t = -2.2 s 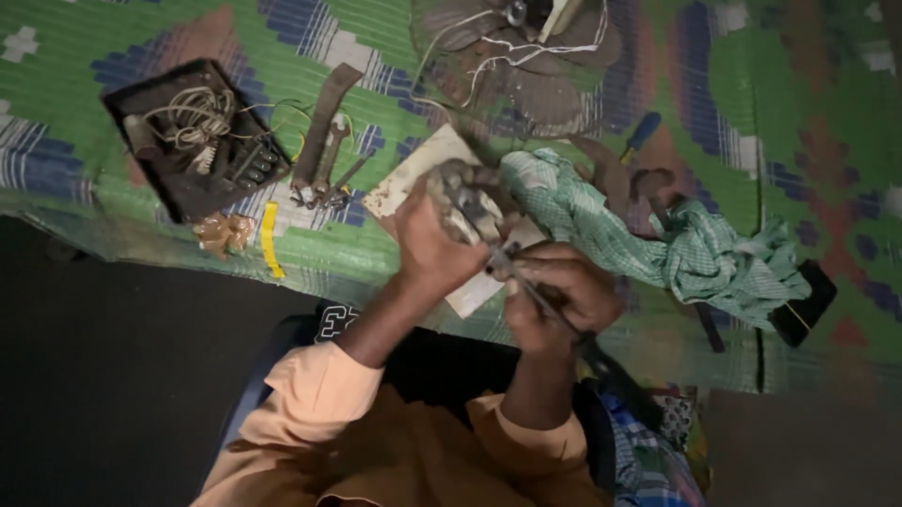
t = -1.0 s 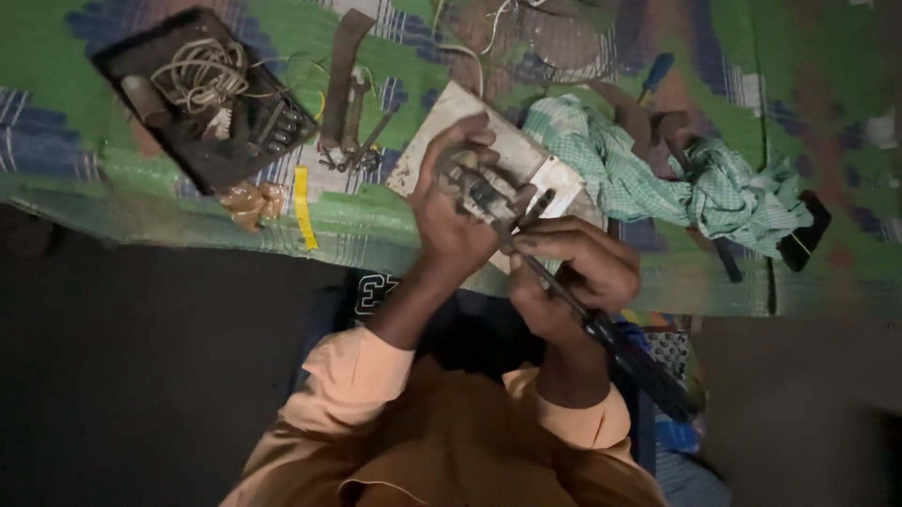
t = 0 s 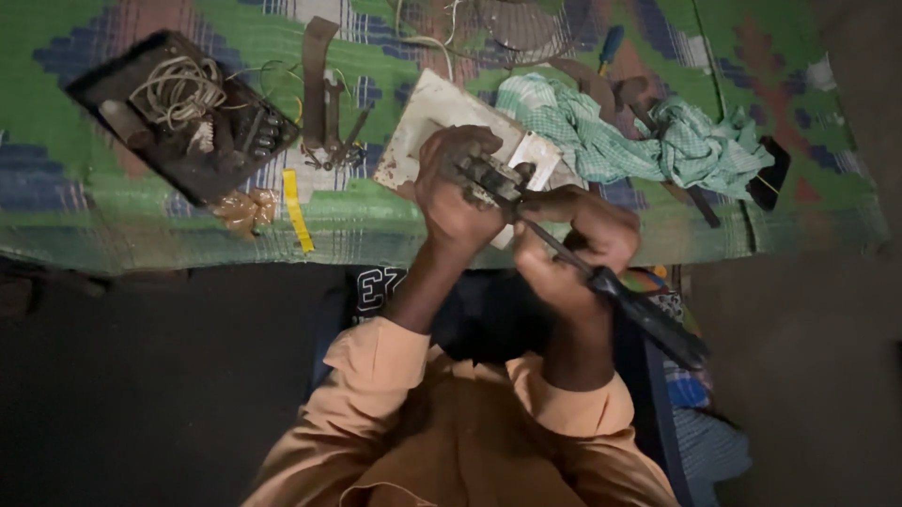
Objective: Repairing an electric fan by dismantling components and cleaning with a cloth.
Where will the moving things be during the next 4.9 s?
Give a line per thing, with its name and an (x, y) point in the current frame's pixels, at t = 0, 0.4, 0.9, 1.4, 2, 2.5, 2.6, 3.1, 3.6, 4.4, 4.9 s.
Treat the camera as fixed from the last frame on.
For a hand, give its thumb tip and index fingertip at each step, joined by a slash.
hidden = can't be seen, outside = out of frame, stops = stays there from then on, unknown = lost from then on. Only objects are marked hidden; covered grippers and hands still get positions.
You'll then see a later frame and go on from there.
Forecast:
long black-handled screwdriver: (598, 277) (589, 289) (596, 290) (590, 282) (585, 291) (586, 300) (582, 296) (585, 299) (576, 302) (593, 297) (582, 308)
right hand: (528, 219)/(532, 205) (521, 228)/(524, 217) (519, 229)/(523, 215) (521, 224)/(523, 207) (525, 230)/(522, 217) (525, 231)/(527, 221) (525, 227)/(527, 217) (528, 228)/(524, 212) (513, 230)/(519, 214) (535, 222)/(534, 214) (520, 236)/(523, 220)

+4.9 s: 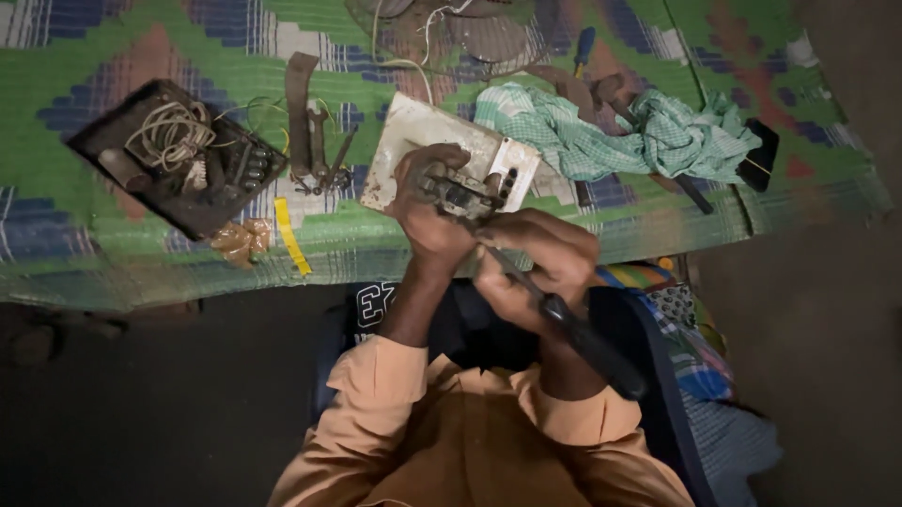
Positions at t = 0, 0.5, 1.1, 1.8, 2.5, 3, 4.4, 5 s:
long black-handled screwdriver: (552, 306) (565, 297) (562, 293) (553, 307) (569, 305) (572, 284) (500, 281) (536, 296)
right hand: (488, 244)/(487, 229) (492, 238)/(495, 228) (485, 243)/(494, 229) (487, 239)/(491, 229) (495, 244)/(499, 233) (497, 232)/(496, 223) (449, 237)/(456, 232) (462, 240)/(475, 232)

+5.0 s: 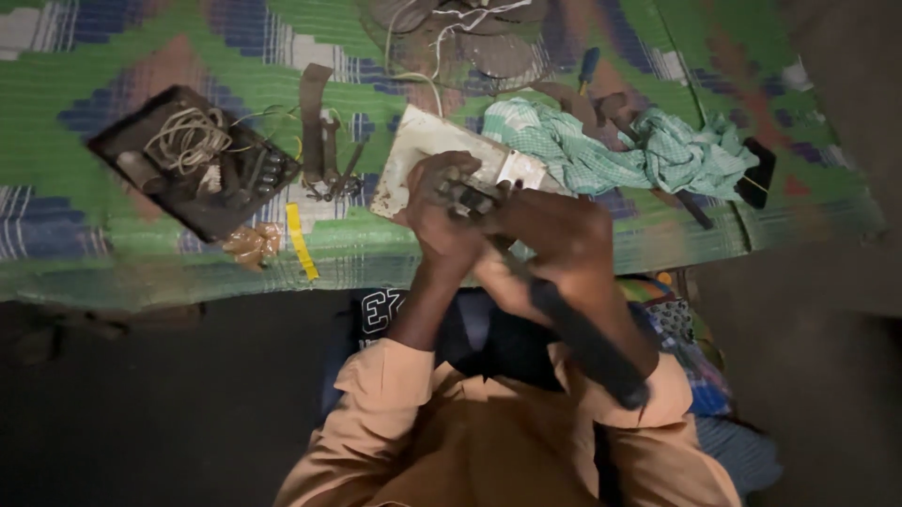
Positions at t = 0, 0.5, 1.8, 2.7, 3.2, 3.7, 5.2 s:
long black-handled screwdriver: (544, 294) (590, 297) (606, 158) (617, 144) (590, 154) (611, 104) (588, 90)
left hand: (490, 187)/(473, 163) (506, 187)/(466, 164) (503, 166)/(477, 145) (502, 171)/(479, 144) (500, 170)/(476, 144) (498, 168)/(471, 146) (500, 179)/(459, 148)
right hand: (475, 239)/(487, 231) (506, 247)/(509, 223) (515, 194)/(519, 178) (524, 191)/(526, 176) (504, 177)/(502, 159) (522, 165)/(523, 148) (537, 131)/(525, 135)

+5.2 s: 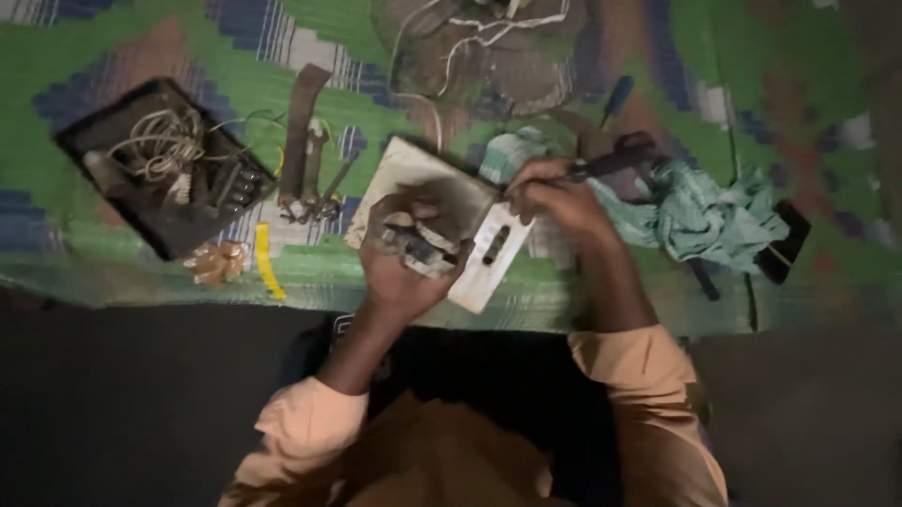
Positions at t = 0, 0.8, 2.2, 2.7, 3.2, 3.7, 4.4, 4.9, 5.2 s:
long black-handled screwdriver: (581, 170) (475, 139) (411, 112) stops
green checked cloth: (662, 220) (662, 220) (623, 205) (624, 223) (616, 227) (618, 236) (616, 239) (616, 239) (629, 244)
left hand: (471, 248)/(428, 211) (473, 193)/(439, 164) (473, 195)/(441, 157) (479, 195)/(448, 155) (476, 201)/(438, 152) (483, 210)/(443, 148) (465, 193)/(447, 159) (480, 208)/(448, 148) (484, 197)/(441, 147)
right hand: (529, 187)/(517, 188) (475, 161)/(491, 163) (607, 131)/(610, 133) (531, 151)/(540, 147) (482, 198)/(446, 174) (487, 214)/(487, 208) (454, 233)/(444, 186) (495, 218)/(484, 212) (500, 182)/(496, 175)

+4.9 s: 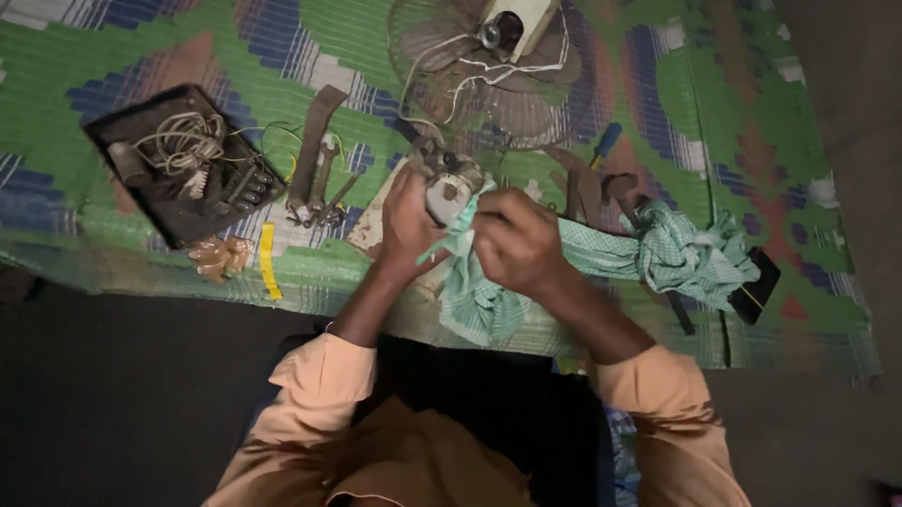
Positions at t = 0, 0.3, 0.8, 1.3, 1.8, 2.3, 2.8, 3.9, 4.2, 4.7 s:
green checked cloth: (592, 251) (602, 249) (593, 246) (619, 244) (626, 236) (616, 240) (574, 246) (590, 234) stops
left hand: (468, 218)/(441, 160) (472, 208)/(434, 159) (461, 205)/(432, 158) (466, 205)/(438, 164) (472, 205)/(446, 164) (476, 205)/(440, 164) (444, 198)/(440, 163) (408, 251)/(394, 234) (483, 297)/(459, 242) (445, 259)/(439, 253)
right hand: (481, 225)/(470, 217) (485, 185)/(482, 178) (488, 198)/(491, 190) (484, 165)/(464, 144) (478, 174)/(472, 160) (498, 196)/(508, 179) (464, 216)/(468, 205) (528, 263)/(531, 249) (536, 249)/(533, 244) (549, 246)/(565, 228)

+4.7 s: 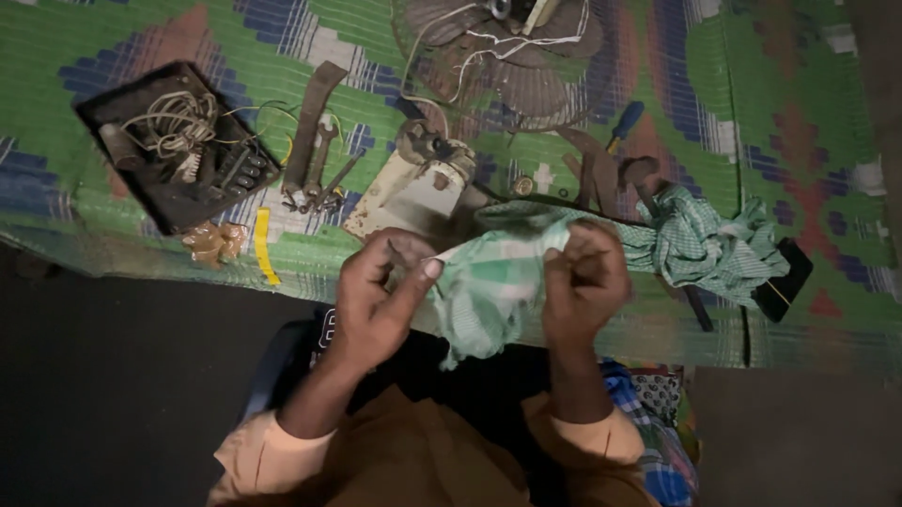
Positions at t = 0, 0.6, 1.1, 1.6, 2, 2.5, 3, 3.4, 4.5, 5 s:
green checked cloth: (599, 242) (584, 244) (575, 242) (564, 240) (554, 235) (545, 227) (554, 226) (570, 239) (574, 199) (567, 197)
left hand: (436, 267)/(430, 259) (436, 300)/(445, 285) (449, 284)/(440, 266) (442, 199)/(447, 184) (420, 197)/(425, 173) (411, 209)/(419, 188) (426, 240)/(427, 228) (435, 181)/(441, 128) (457, 182)/(470, 135) (467, 184)/(479, 139)
right hand: (550, 248)/(569, 230) (468, 313)/(459, 273) (454, 308)/(461, 287) (465, 223)/(510, 175) (456, 221)/(499, 167) (466, 222)/(502, 178) (470, 265)/(485, 254) (558, 260)/(568, 246) (481, 192)/(467, 175) (499, 200)/(500, 194)

